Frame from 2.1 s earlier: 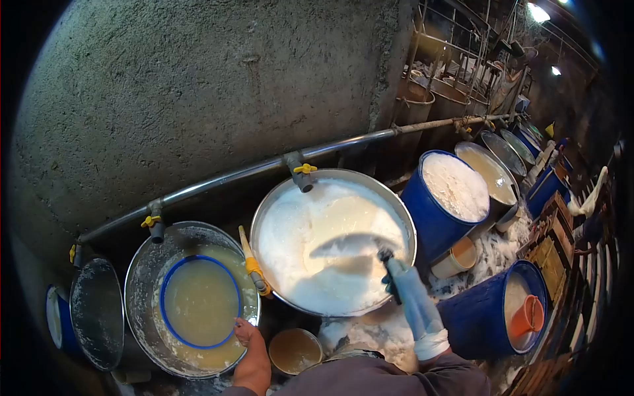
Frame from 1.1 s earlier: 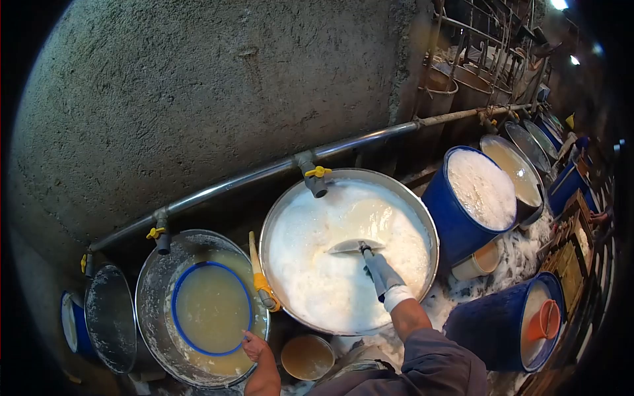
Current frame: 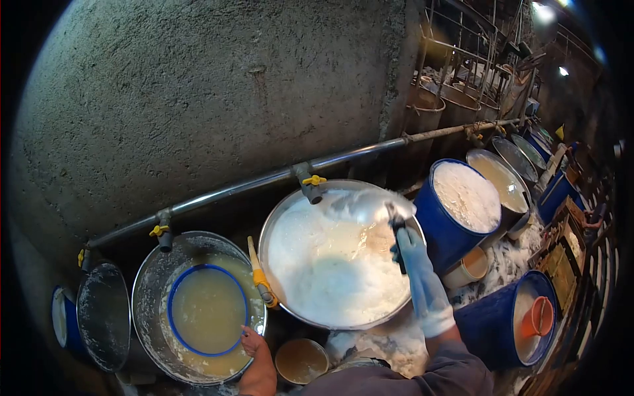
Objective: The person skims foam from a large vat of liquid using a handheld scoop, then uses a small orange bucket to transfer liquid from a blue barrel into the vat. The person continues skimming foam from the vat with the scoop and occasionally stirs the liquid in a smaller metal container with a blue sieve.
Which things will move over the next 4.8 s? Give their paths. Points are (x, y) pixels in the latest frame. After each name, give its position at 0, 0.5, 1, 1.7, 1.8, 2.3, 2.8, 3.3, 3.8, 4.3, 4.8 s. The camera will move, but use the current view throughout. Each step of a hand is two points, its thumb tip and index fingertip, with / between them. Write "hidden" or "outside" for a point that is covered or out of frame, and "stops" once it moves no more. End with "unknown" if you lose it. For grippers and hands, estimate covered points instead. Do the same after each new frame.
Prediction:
metal skimming scoop with black handle: (374, 208) (353, 218) (343, 260) (362, 268) (369, 231) (363, 213) (344, 257) (346, 296) (376, 186) (352, 220) (338, 263)
right hand: (399, 229)/(395, 230) (357, 210)/(360, 223) (350, 262)/(352, 273) (391, 277)/(388, 285) (401, 249)/(397, 252) (366, 207)/(367, 217) (352, 260)/(353, 272) (363, 305)/(361, 310) (395, 210)/(393, 209) (354, 213)/(356, 226) (345, 268)/(346, 275)

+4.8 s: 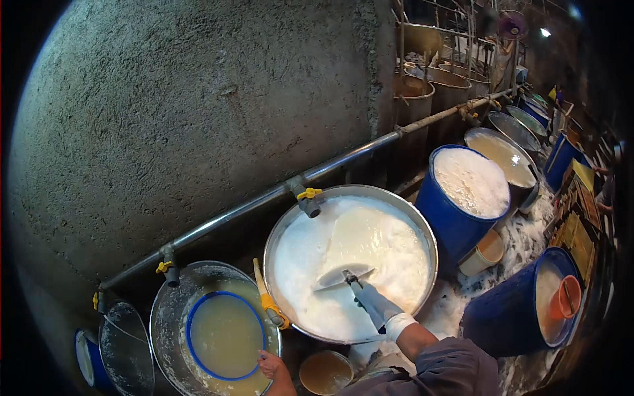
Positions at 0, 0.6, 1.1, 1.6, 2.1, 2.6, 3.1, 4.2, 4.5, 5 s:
metal skimming scoop with black handle: (345, 276) (354, 307) (378, 191) (358, 252) (349, 295) (363, 266) (371, 210) (348, 308) (368, 246) (370, 223)
right hand: (352, 281)/(355, 287) (380, 308)/(380, 317) (380, 202)/(382, 205) (360, 251)/(362, 261) (361, 305)/(361, 309) (398, 275)/(394, 284) (373, 212)/(374, 218) (368, 313)/(367, 321) (403, 258)/(398, 268) (373, 221)/(374, 229)

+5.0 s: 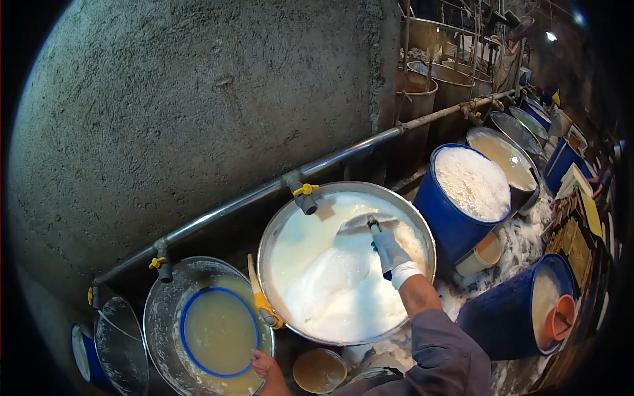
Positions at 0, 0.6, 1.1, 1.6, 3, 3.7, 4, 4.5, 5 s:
metal skimming scoop with black handle: (369, 223) (348, 279) (344, 315) (376, 181) (346, 311) (372, 220) (362, 251) (353, 293) (357, 285)
right hand: (372, 221)/(373, 229) (356, 291)/(357, 295) (368, 317)/(367, 328) (389, 204)/(387, 204) (369, 317)/(369, 327) (376, 222)/(378, 228) (366, 253)/(367, 261) (360, 306)/(359, 310) (390, 294)/(388, 305)

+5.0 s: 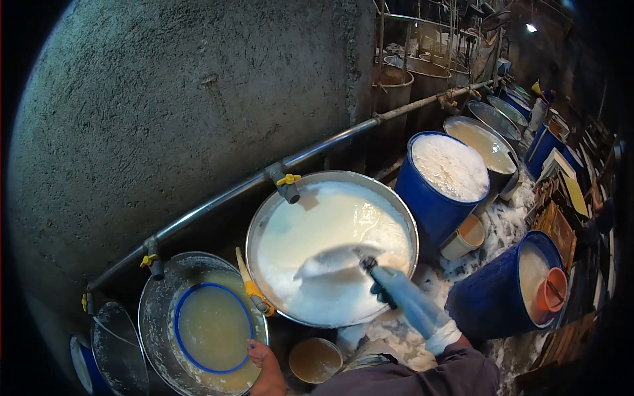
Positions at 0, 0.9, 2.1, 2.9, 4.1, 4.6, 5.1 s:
metal skimming scoop with black handle: (342, 260) (348, 241) (336, 232) (331, 243) (357, 311) (400, 265) (364, 211)
right hand: (374, 267)/(374, 278) (349, 247)/(351, 251) (370, 243)/(368, 252) (340, 246)/(341, 252) (381, 311)/(385, 313) (429, 265)/(430, 257) (383, 214)/(389, 211)

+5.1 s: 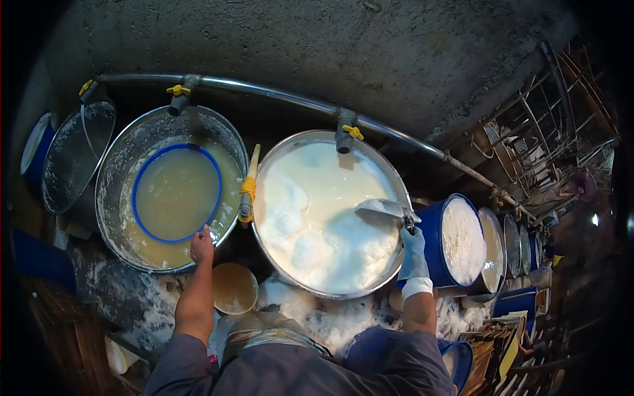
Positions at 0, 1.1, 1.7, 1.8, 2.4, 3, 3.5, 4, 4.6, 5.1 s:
metal skimming scoop with black handle: (390, 210) (329, 285) (377, 312) (379, 306) (329, 161) (284, 194) (304, 258) (349, 286) (400, 271) (387, 243)
right hand: (403, 225)/(407, 227) (349, 303)/(354, 300) (399, 329)/(410, 317) (403, 321)/(411, 311) (350, 180)/(345, 189) (302, 216)/(304, 219) (320, 279)/(328, 274) (365, 310)/(373, 301) (421, 294)/(427, 284) (399, 262)/(406, 256)

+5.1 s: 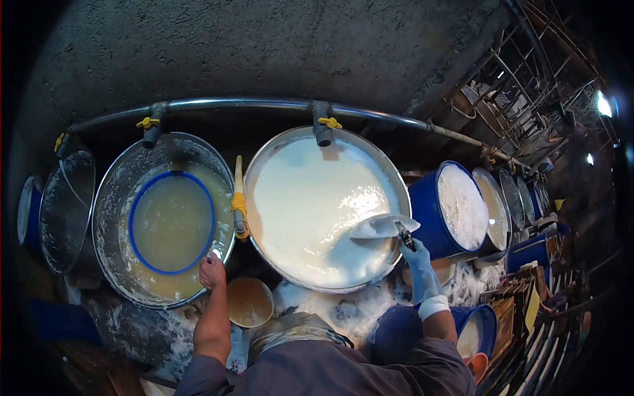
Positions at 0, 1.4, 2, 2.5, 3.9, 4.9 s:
metal skimming scoop with black handle: (386, 228) (387, 296) (437, 271) (401, 251) (395, 256) (395, 256)
small orange bucket: (477, 367) (477, 367) (477, 367) (477, 367) (477, 367) (462, 350)
left hand: (211, 248)/(210, 260) (224, 276)/(217, 270) (197, 335)/(202, 341) (232, 324)/(233, 325) (309, 324)/(302, 325) (353, 326)/(346, 328)
right hand: (403, 244)/(408, 236) (419, 311)/(424, 302) (452, 279)/(449, 279) (402, 239)/(402, 237) (462, 356)/(461, 355) (454, 351)/(457, 351)

